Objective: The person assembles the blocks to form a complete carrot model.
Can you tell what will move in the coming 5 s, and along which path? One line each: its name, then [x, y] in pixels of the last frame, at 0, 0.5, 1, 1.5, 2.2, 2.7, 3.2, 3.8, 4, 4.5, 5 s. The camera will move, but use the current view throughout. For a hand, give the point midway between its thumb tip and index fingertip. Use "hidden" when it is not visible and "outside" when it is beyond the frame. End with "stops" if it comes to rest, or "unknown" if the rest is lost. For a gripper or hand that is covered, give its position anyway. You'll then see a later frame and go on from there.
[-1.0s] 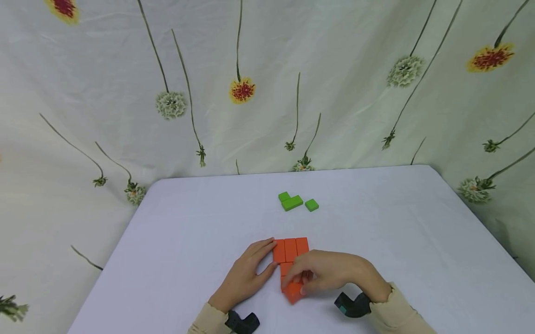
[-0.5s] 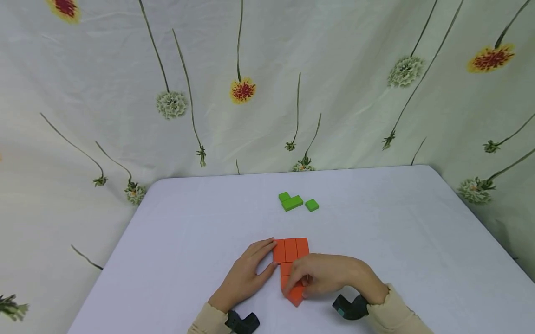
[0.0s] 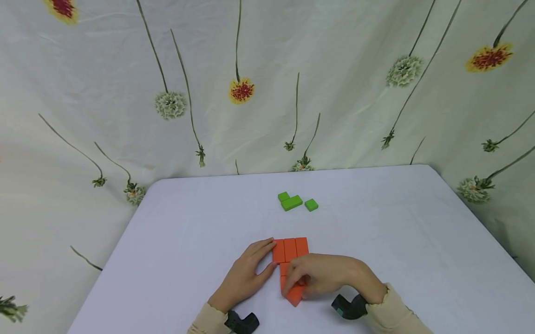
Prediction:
green rectangular block: [292, 203] [292, 203] [292, 203] [292, 203] [292, 203] [292, 202] [295, 212] [299, 220] [296, 225] [291, 233] [290, 234]
right hand: [283, 296] [278, 274] [284, 234] [301, 218] [301, 214] [292, 209] [291, 219] [292, 222] [289, 226] [286, 235] [285, 236]

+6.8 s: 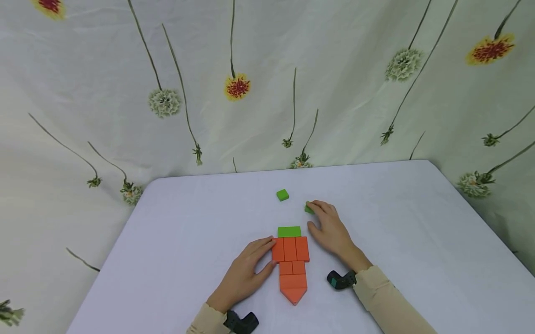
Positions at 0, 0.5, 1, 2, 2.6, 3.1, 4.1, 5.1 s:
small green square block: [309, 208] [309, 215] [304, 217] [301, 223] stops
small green square block: [283, 195] [283, 195] [283, 195] [283, 195] [283, 195] [283, 195] [283, 195] [287, 209]
right hand: [297, 212] [297, 215] [292, 218] [291, 223] [291, 220] [290, 214] [277, 202] [277, 213]

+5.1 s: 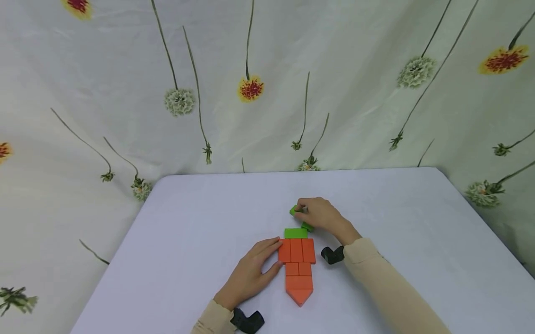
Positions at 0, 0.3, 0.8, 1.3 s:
small green square block: [295, 211] [296, 214] [295, 214] [288, 220]

